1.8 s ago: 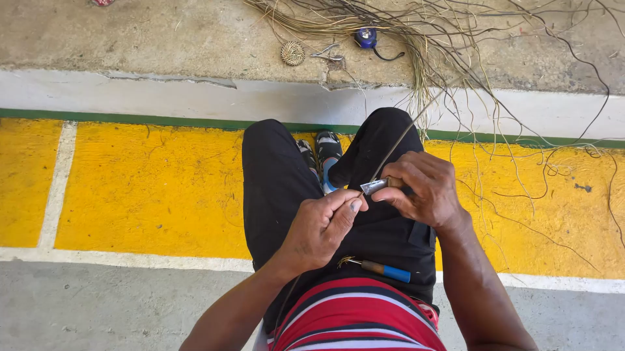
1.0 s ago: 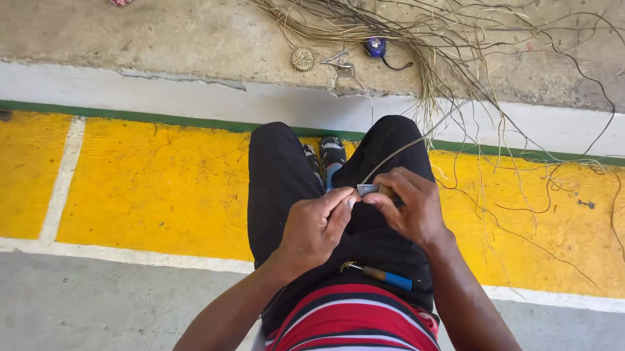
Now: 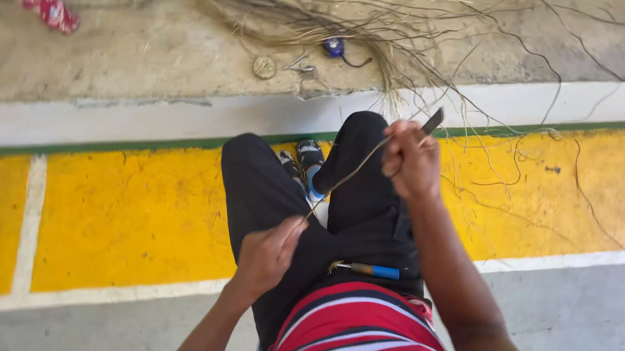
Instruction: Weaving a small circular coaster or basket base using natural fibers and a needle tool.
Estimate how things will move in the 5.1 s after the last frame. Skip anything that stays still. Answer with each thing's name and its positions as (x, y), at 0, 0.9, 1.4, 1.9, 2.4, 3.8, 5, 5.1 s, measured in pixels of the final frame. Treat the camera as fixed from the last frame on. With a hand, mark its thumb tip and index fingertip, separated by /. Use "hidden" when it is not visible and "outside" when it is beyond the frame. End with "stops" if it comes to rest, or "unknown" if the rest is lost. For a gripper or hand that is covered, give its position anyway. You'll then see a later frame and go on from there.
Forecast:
small knife with wooden handle: (426, 129) (349, 189) (354, 193) (474, 136) (350, 194) (364, 190) stops
long thin fiber strand: (311, 213) (331, 196) (331, 201) (318, 203) (329, 201) (345, 196) (346, 201) (350, 202)
left hand: (298, 232)/(301, 219) (327, 201)/(336, 203) (330, 209)/(338, 212) (311, 224)/(324, 230) (324, 212)/(331, 205) (340, 199)/(348, 205) (340, 206)/(353, 216) (343, 208)/(355, 217)
right hand: (402, 127)/(394, 134) (338, 199)/(348, 185) (342, 206)/(355, 187) (481, 140)/(468, 145) (338, 204)/(348, 186) (352, 198)/(365, 184) (350, 205)/(366, 186) (355, 206)/(370, 187)

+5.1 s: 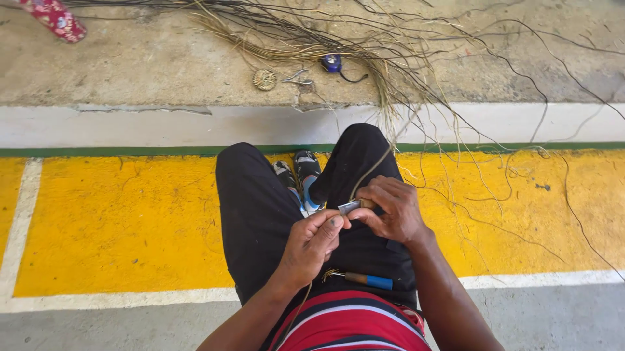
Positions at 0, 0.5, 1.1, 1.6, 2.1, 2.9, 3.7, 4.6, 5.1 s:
small knife with wooden handle: (358, 204) (425, 156) (350, 189) (352, 185) (353, 188) (418, 166) (304, 222) (340, 175) (327, 139)
long thin fiber strand: (343, 214) (305, 188) (331, 194) (328, 191) (334, 197) (334, 207) (212, 125) (227, 150) (206, 134)
left hand: (337, 218)/(347, 228) (299, 198)/(310, 207) (327, 198)/(333, 200) (324, 198)/(335, 203) (330, 202)/(338, 205) (327, 218)/(333, 222) (214, 134)/(231, 131) (211, 135)/(208, 132) (188, 126)/(186, 121)
right hand: (347, 217)/(362, 198) (419, 161)/(422, 159) (337, 199)/(350, 184) (339, 193)/(352, 182) (340, 198)/(353, 184) (396, 160)/(389, 171) (292, 226)/(279, 212) (325, 181)/(323, 182) (315, 140)/(314, 140)

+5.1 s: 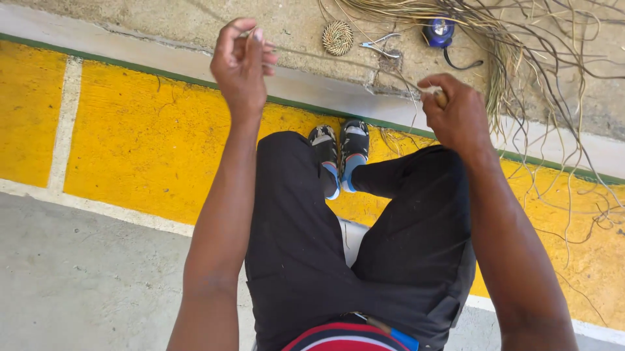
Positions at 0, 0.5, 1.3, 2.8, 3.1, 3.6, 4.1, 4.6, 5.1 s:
small knife with wooden handle: (440, 98) (416, 84) (460, 95) (440, 164) (438, 172) (439, 167) (542, 126) (417, 184) (419, 176)
long thin fiber strand: (278, 49) (266, 13) (286, 29) (335, 246) (332, 253) (329, 264) (315, 261) (315, 268) (314, 268)
left hand: (257, 32)/(255, 22) (275, 9)/(278, 9) (270, 10)/outside (409, 168)/(405, 163) (407, 176)/(406, 170) (406, 184)/(403, 181) (375, 186)/(375, 184) (382, 192)/(380, 185) (381, 192)/(379, 187)
right hand: (423, 96)/(420, 92) (408, 86)/(405, 77) (442, 90)/(440, 86) (427, 170)/(454, 130) (420, 174)/(449, 141) (420, 175)/(443, 142) (526, 134)/(535, 115) (401, 187)/(416, 158) (403, 184)/(413, 157)

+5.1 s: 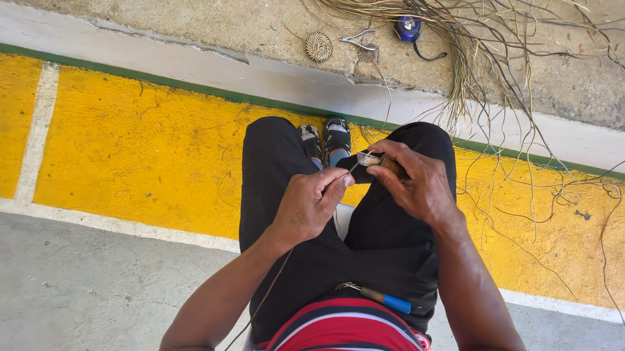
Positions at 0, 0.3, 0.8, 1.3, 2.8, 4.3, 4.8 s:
small knife with wooden handle: (382, 162) (409, 138) (381, 163) (425, 133) (400, 63) hidden hidden
long thin fiber strand: (289, 255) (284, 254) (286, 259) (276, 258) (218, 232) (264, 209) (264, 198)
small round woven coaster: (318, 46) (318, 46) (318, 46) (318, 46) (308, 58) (414, 271) (408, 271)
left hand: (350, 180)/(349, 177) (338, 181)/(339, 179) (344, 184)/(344, 179) (327, 183)/(330, 182) (291, 193)/(293, 188) (374, 237)/(384, 227) (370, 238)/(380, 230)
right hand: (370, 172)/(377, 146) (405, 147)/(414, 123) (370, 176)/(374, 150) (415, 139)/(425, 114) (320, 68)/(314, 45) (390, 242)/(397, 231) (388, 245)/(393, 234)

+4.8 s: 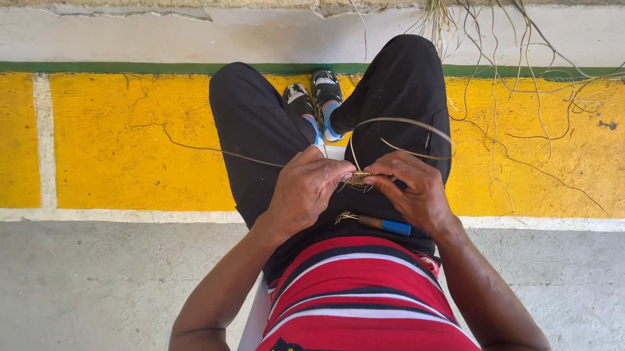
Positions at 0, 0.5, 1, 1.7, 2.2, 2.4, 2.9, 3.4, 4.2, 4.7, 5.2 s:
long thin fiber strand: (234, 154) (235, 161) (237, 165) (237, 165) (236, 160) (241, 164) (247, 164) (233, 127) (212, 116) (220, 121) (208, 127)
small round woven coaster: (358, 177) (356, 179) (354, 179) (358, 176) (359, 173) (356, 174) (366, 159) (373, 162) (374, 156) (375, 144) (356, 136)
left hand: (345, 176)/(352, 166) (343, 178)/(349, 168) (342, 176)/(348, 166) (345, 178)/(352, 166) (352, 174)/(356, 164) (355, 160)/(357, 154) (361, 156)/(360, 151) (367, 169)/(370, 160) (376, 157)/(377, 150) (371, 142)/(375, 132) (358, 119)/(366, 116)
right hand: (368, 182)/(370, 170) (365, 184)/(368, 172) (364, 185)/(366, 173) (364, 182)/(366, 171) (365, 175)/(368, 168) (367, 173)/(369, 165) (374, 164)/(379, 157) (378, 168)/(383, 161) (384, 156)/(387, 146) (411, 118)/(407, 120) (623, 169)/(597, 167)

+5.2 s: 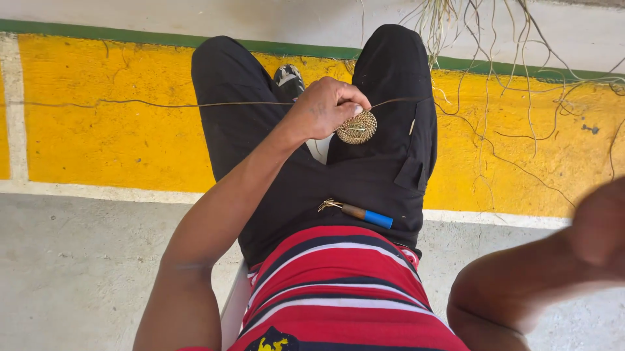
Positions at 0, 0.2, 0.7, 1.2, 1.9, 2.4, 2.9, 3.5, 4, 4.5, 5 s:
long thin fiber strand: (200, 105) (200, 107) (202, 105) (209, 100) (217, 99) (218, 101) (222, 97) (222, 96) (225, 94) (211, 92) (202, 101)
small round woven coaster: (356, 126) (358, 134) (360, 143) (368, 145) (367, 153) (376, 158) (376, 158) (380, 153) (383, 148) (373, 145) (368, 144)
left hand: (359, 108)/(367, 106) (363, 116)/(370, 114) (368, 126)/(375, 124) (370, 134)/(380, 128) (363, 155)/(374, 145) (365, 163)/(378, 153) (359, 164)/(377, 152) (372, 157)/(386, 149) (371, 153)/(384, 146) (368, 138)/(376, 136) (369, 130)/(378, 127)
right hand: (617, 176)/(592, 173) (421, 141)/(450, 116) (373, 140)/(381, 136) (378, 142)/(386, 138) (373, 155)/(381, 150) (383, 117)/(382, 119) (375, 151)/(374, 148) (387, 129)/(383, 125) outside (446, 124)/(472, 121) (391, 152)/(400, 149)

